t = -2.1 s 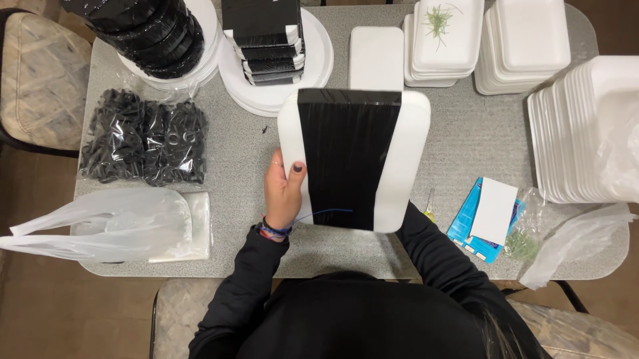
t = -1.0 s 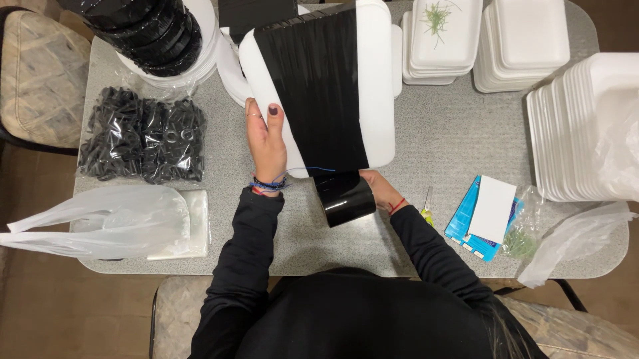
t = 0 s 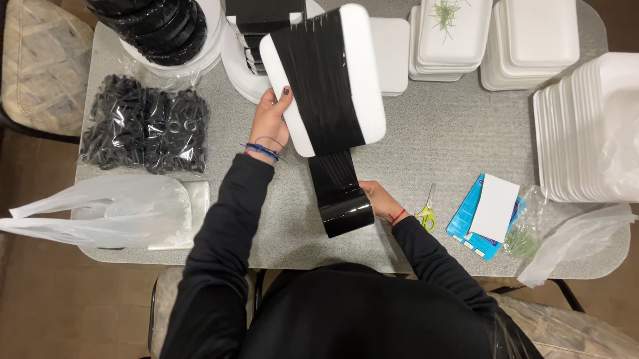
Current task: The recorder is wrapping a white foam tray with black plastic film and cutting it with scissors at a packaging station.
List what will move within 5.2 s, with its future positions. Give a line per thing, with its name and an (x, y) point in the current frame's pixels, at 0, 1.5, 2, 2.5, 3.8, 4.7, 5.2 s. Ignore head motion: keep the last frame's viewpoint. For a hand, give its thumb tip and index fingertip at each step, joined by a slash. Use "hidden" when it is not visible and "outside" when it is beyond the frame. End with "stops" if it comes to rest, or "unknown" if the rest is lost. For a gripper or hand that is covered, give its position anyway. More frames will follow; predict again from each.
white foam tray wrapped in black film: (323, 82) (351, 163) (355, 182) (362, 180) (384, 136) (361, 48) (349, 30)
roll of black plastic film: (346, 214) (358, 207) hidden hidden hidden (366, 190) (368, 199)
left hand: (286, 90)/(287, 86) (321, 176)/(305, 159) (314, 184)/(326, 166) (289, 178)/(297, 165) (324, 171)/(320, 134) (309, 81)/(296, 47) (306, 67)/(290, 33)
right hand: (349, 199)/(342, 190) (362, 194)/(355, 186) (376, 179)/(364, 169) (399, 179)/(386, 172) (393, 193)/(389, 168) (370, 168)/(372, 139) (370, 182)/(365, 169)

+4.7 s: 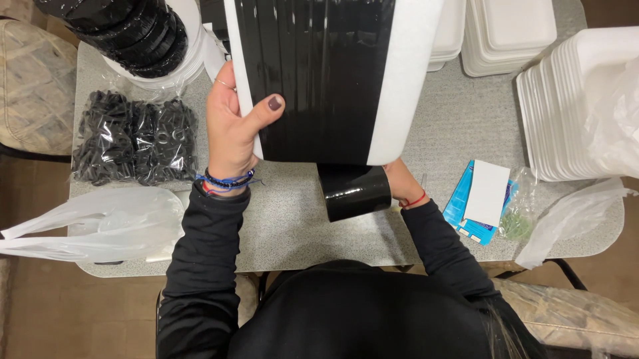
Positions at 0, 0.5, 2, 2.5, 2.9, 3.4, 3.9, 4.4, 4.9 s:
white foam tray wrapped in black film: (329, 60) (317, 41) (347, 201) (352, 195) (352, 185) (352, 158) (333, 129) (324, 89) (315, 71)
roll of black plastic film: (357, 194) (359, 204) hidden hidden hidden hidden hidden (357, 211) (359, 216)
left hand: (280, 98)/(265, 64) (278, 83)/(259, 50) (303, 183)/(306, 173) (286, 223)/(268, 169) (312, 238)/(319, 202) (307, 219)/(313, 176) (297, 200)/(298, 155) (295, 169)/(288, 124) (291, 149)/(278, 103)
right hand: (359, 173)/(359, 143) (359, 187)/(354, 174) (375, 192)/(369, 187) (391, 182)/(389, 175) (388, 177)/(386, 166) (393, 142)/(380, 128) (377, 155)/(363, 140) (363, 189)/(361, 155) (360, 202)/(354, 175)

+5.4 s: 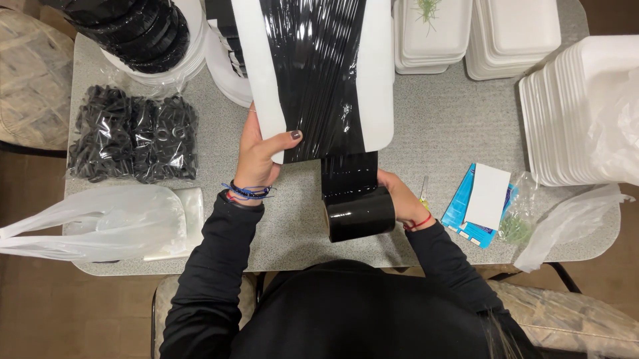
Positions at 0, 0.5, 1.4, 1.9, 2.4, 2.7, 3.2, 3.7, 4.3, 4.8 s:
white foam tray wrapped in black film: (315, 60) (311, 67) (347, 154) (343, 203) (340, 191) (347, 188) (348, 177) (362, 152) (338, 198) (311, 190)
roll of black plastic film: (359, 216) (362, 222) (366, 216) (378, 203) (390, 189) (398, 180) (393, 183) (421, 164) (438, 182) (452, 187)
left hand: (295, 137)/(279, 89) (296, 138)/(275, 94) (317, 195)/(305, 171) (302, 179)/(309, 170) (361, 114)/(363, 89) (374, 143)/(375, 127) (363, 130)/(366, 100) (317, 136)/(325, 81) (284, 190)/(280, 146) (256, 175)/(242, 153)
right hand: (360, 205)/(353, 176) (361, 204)/(352, 184) (369, 198)/(361, 191) (369, 188)/(365, 156) (373, 173)/(369, 163) (380, 173)/(376, 158) (375, 175)/(368, 150) (420, 149)/(397, 131) (468, 161)/(416, 153) (474, 160)/(420, 153)

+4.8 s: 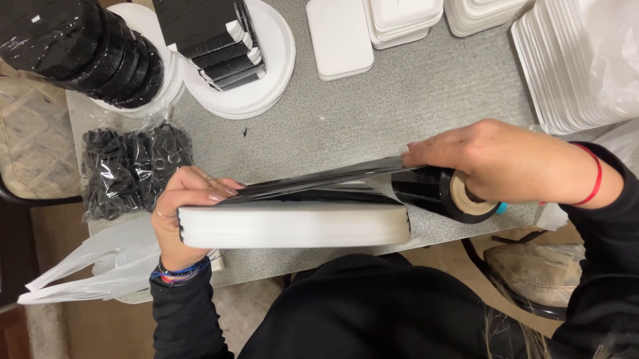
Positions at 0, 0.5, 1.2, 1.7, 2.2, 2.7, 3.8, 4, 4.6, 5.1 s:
white foam tray wrapped in black film: (295, 219) (291, 229) (292, 218) (303, 193) (317, 189) (323, 187) (316, 186) stops
roll of black plastic film: (444, 192) (460, 225) (442, 235) (413, 215) (395, 183) (388, 179) (385, 178) (384, 176) (376, 171) (372, 165)
left hand: (236, 216)/(217, 198) (220, 239)/(207, 239) (224, 228)/(216, 230) (258, 199)/(237, 179) (287, 172)/(282, 169) (296, 175)/(280, 174) (323, 188)/(327, 166) (322, 189)/(339, 174) (355, 194)/(350, 167) (355, 193)/(356, 167)
right hand: (467, 158)/(405, 160) (470, 200)/(413, 177) (455, 219)/(403, 189) (430, 201)/(385, 191) (388, 167)/(366, 170) (385, 164)/(366, 167) (380, 162)/(373, 165) (382, 155)/(374, 158) (377, 150)/(370, 151) (352, 154)/(362, 142)

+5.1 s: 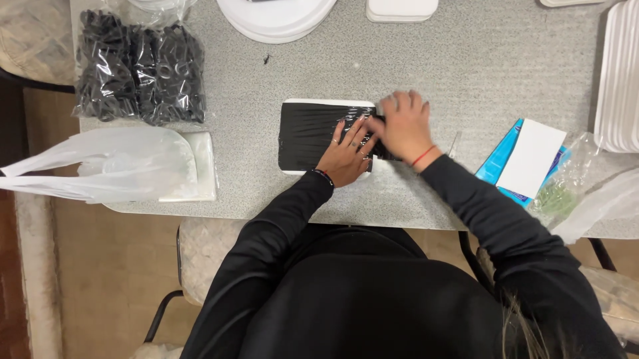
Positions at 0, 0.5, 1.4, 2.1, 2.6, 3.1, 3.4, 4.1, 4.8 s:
roll of black plastic film: (391, 136) (421, 135) (428, 125) (439, 118) stops
yellow-green handled scissors: (452, 151) (452, 151) (452, 151) (452, 155) (448, 176) (413, 182) (420, 175) (416, 162) (404, 162)
left hand: (367, 162)/(374, 134) (369, 163)/(373, 130) (389, 138)/(423, 135) (376, 130)/(446, 124) (366, 136)/(446, 121) (407, 118)/(438, 124) (406, 116)/(436, 123) stops
right hand: (373, 119)/(387, 106) (414, 143)/(423, 105) (434, 133)/(437, 95) (449, 152)/(461, 154) (448, 189)/(451, 188) (407, 189)/(408, 205) (410, 172)/(413, 185) (406, 163)/(410, 176) (397, 174)/(410, 183)

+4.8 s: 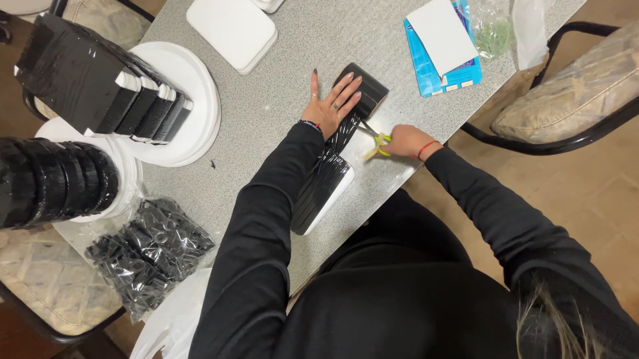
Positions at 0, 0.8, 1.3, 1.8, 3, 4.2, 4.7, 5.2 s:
roll of black plastic film: (360, 90) (360, 90) (360, 90) (360, 90) (360, 90) (363, 89) (364, 99) (375, 100)
yellow-green handled scissors: (375, 139) (379, 128) (383, 130) (376, 123) (371, 116) (389, 147) (386, 151) (384, 142)
left hand: (332, 109)/(359, 92) (320, 152)/(359, 87) (319, 153)/(361, 84) (321, 149)/(360, 84) (323, 151)/(360, 83) (332, 155)/(362, 89) (351, 112)/(362, 87) (350, 113)/(338, 114)
right hand: (380, 151)/(399, 147) (368, 132)/(392, 137) (374, 137)/(399, 143) (365, 128)/(387, 134) (357, 118)/(378, 123) (401, 152)/(410, 162) (399, 156)/(404, 159) (385, 144)/(397, 155)

